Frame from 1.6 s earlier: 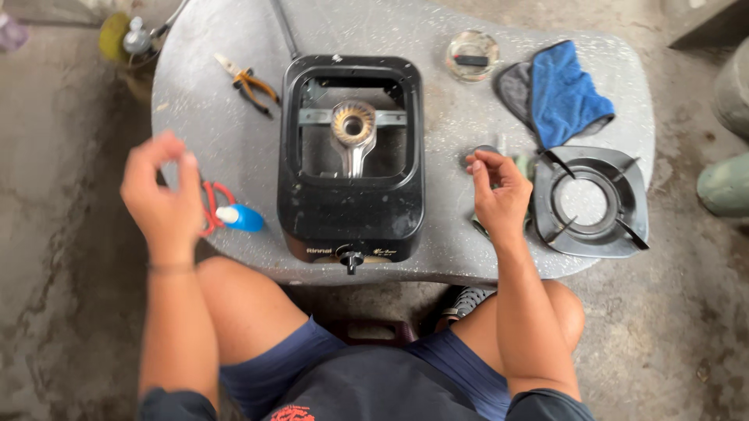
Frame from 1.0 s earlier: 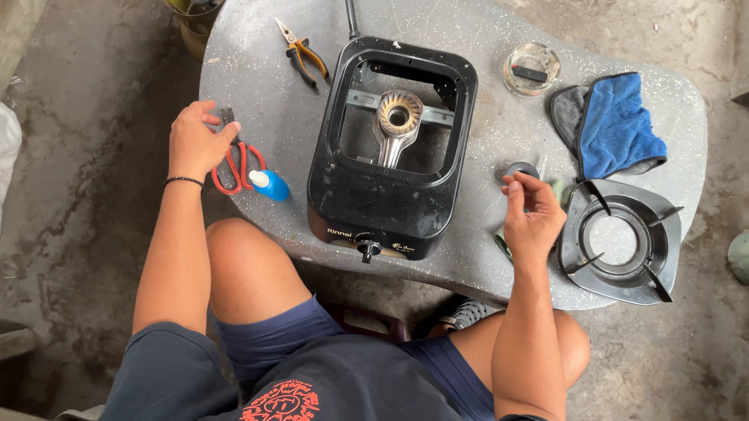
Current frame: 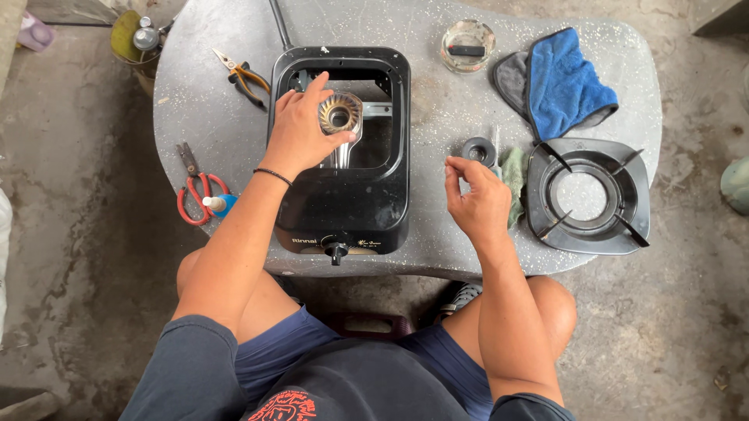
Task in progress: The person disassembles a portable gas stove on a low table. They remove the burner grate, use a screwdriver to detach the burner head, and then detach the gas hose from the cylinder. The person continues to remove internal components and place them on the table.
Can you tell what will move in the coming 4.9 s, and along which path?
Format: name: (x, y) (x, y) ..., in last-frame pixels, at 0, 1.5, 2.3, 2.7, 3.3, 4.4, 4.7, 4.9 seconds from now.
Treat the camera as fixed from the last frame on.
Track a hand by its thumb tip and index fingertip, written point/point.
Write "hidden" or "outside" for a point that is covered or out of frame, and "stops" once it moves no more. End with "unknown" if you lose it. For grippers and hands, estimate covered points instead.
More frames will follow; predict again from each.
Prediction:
black portable gas stove: (341, 152) (341, 152) (341, 152) (341, 144) (345, 138) (343, 126) (325, 123) (322, 120)
left hand: (353, 140)/(324, 72) (332, 214)/(324, 188) (326, 190)/(283, 150) (311, 186)/(283, 153) (293, 178)/(282, 151) (292, 175)/(286, 153) (299, 184)/(277, 149) (320, 217)/(273, 145)
right hand: (449, 167)/(452, 162) (380, 195)/(384, 172) (374, 180)/(383, 146) (393, 180)/(418, 157) (390, 182)/(414, 166) (400, 174)/(412, 141) (377, 169)/(391, 131) (367, 152)/(380, 122)

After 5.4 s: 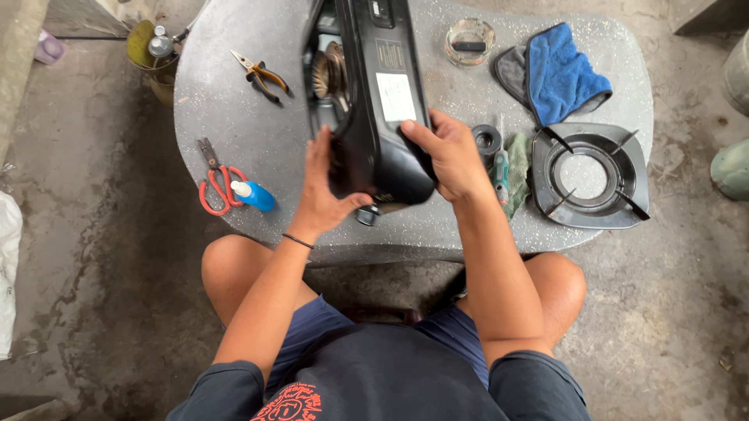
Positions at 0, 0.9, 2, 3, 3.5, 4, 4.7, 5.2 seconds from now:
black portable gas stove: (369, 99) (384, 132) (284, 127) (356, 136) stops
left hand: (371, 203)/(322, 128) (370, 251)/(346, 169) (335, 221)/(246, 191) (335, 221)/(307, 198) (362, 231)/(314, 202) (341, 207)/(316, 178) (383, 178)/(401, 164) (377, 175)/(393, 153)
right hand: (407, 124)/(400, 117) (403, 210)/(405, 171) (340, 183)/(329, 145) (422, 160)/(427, 151) (430, 159)/(437, 146) (432, 146)/(443, 128) (433, 151)/(433, 137) (428, 167)/(417, 164)

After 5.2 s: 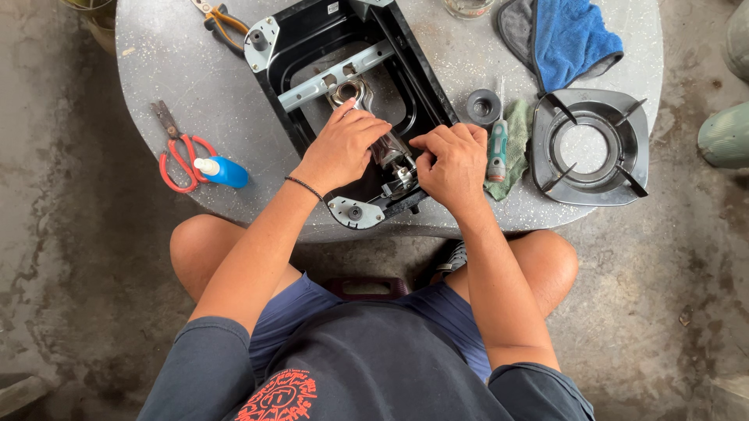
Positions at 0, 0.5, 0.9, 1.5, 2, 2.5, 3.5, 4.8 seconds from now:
black portable gas stove: (351, 111) (351, 111) (351, 111) (351, 111) (351, 111) (357, 109) (377, 106) (370, 101)
left hand: (369, 152)/(388, 128) (372, 148)/(386, 139) (374, 154)/(387, 140) (376, 154)/(388, 138) (323, 189)/(281, 156) (351, 195)/(295, 157) (356, 189)/(350, 165) (316, 203)/(294, 176)
right hand: (428, 149)/(416, 145) (429, 149)/(416, 144) (426, 149)/(414, 149) (427, 149)/(415, 149) (398, 200)/(395, 181) (395, 223)/(407, 193) (412, 220)/(434, 186) (362, 201)/(377, 188)

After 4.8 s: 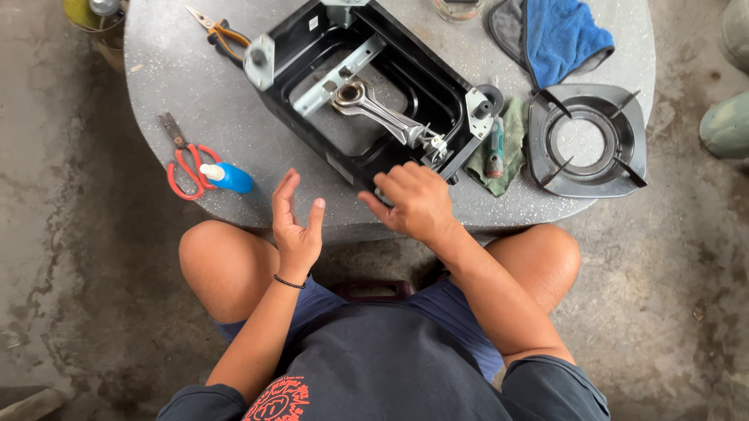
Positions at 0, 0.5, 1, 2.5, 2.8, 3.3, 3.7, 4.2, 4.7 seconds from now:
black portable gas stove: (367, 101) (365, 84) (373, 97) (313, 10) stops
green gas cylinder with regulator: (98, 23) (98, 23) (98, 23) (98, 23) (98, 23) (98, 23) (98, 23) (144, 31) (115, 58)
left hand: (320, 201)/(297, 176) (305, 154)/(314, 137) (330, 167)/(296, 140) outside outside outside outside (157, 44)/(144, 59) (134, 85)/(125, 103)
right hand: (363, 195)/(378, 181) (465, 94)/(432, 93) (472, 150)/(450, 165) outside outside outside outside outside outside

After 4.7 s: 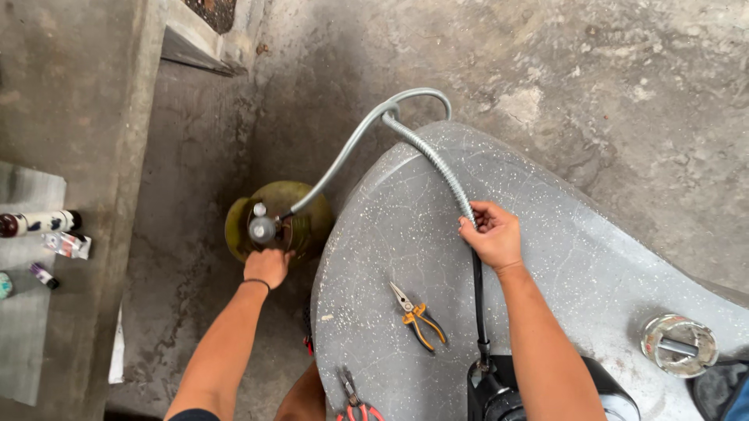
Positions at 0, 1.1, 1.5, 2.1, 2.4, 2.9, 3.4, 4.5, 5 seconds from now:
black portable gas stove: (544, 392) (544, 392) (544, 392) (544, 392) (544, 392) (544, 392) (544, 392) outside hidden
silver and black gas hose: (390, 113) (318, 127) (335, 114) (392, 138) (505, 235) (538, 376) (603, 340) (375, 256) (401, 256)
green gas cylinder with regulator: (277, 225) (263, 249) stops
left hand: (292, 253)/(280, 262) (311, 191)/(316, 184) (321, 211)/(323, 197) (259, 244)/(263, 234) (215, 225)/(217, 222) (352, 149)/(317, 112) (526, 389)/(524, 348) (361, 193)/(369, 191) outside
right hand: (462, 220)/(465, 207) (392, 254)/(403, 241) (350, 193)/(339, 188) (380, 157)/(393, 150) (495, 130)/(506, 124) (680, 239)/(697, 238) (629, 167)/(657, 166) outside outside

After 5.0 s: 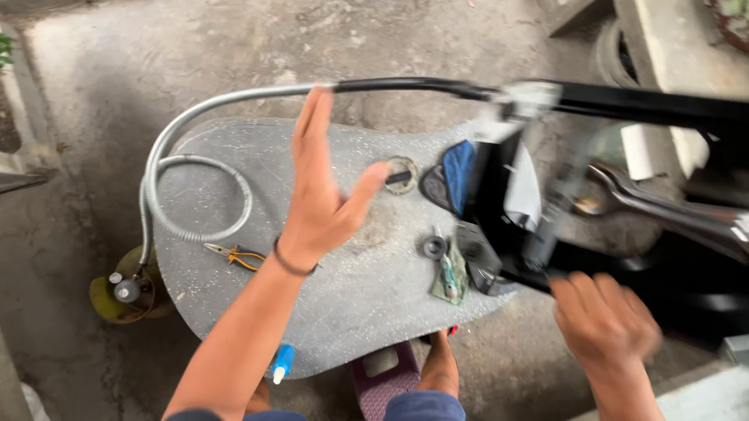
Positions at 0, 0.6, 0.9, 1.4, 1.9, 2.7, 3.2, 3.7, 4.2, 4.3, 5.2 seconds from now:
black portable gas stove: (620, 205) (542, 147) (477, 221) (334, 289) (343, 276) (361, 254) (358, 258) (359, 253) (356, 250) (358, 250) (365, 262)
left hand: (378, 174)/(322, 110) (353, 178)/(359, 80) (333, 201)/(302, 132) (196, 307)/(205, 304) (265, 249)/(257, 231) (312, 255)/(302, 241) (319, 270)/(303, 254) (340, 306)/(320, 281) (344, 317)/(319, 279) (344, 316)/(319, 278) (338, 312)/(331, 297)
right hand: (574, 283)/(565, 293) (495, 212)/(503, 221) (471, 220)/(496, 201) (450, 202)/(403, 204) (393, 286)/(397, 260) (396, 262)/(405, 243) (393, 262)/(404, 247) (395, 261)/(406, 245) (399, 270)/(400, 240) (401, 268)/(400, 241) (407, 277)/(407, 253)

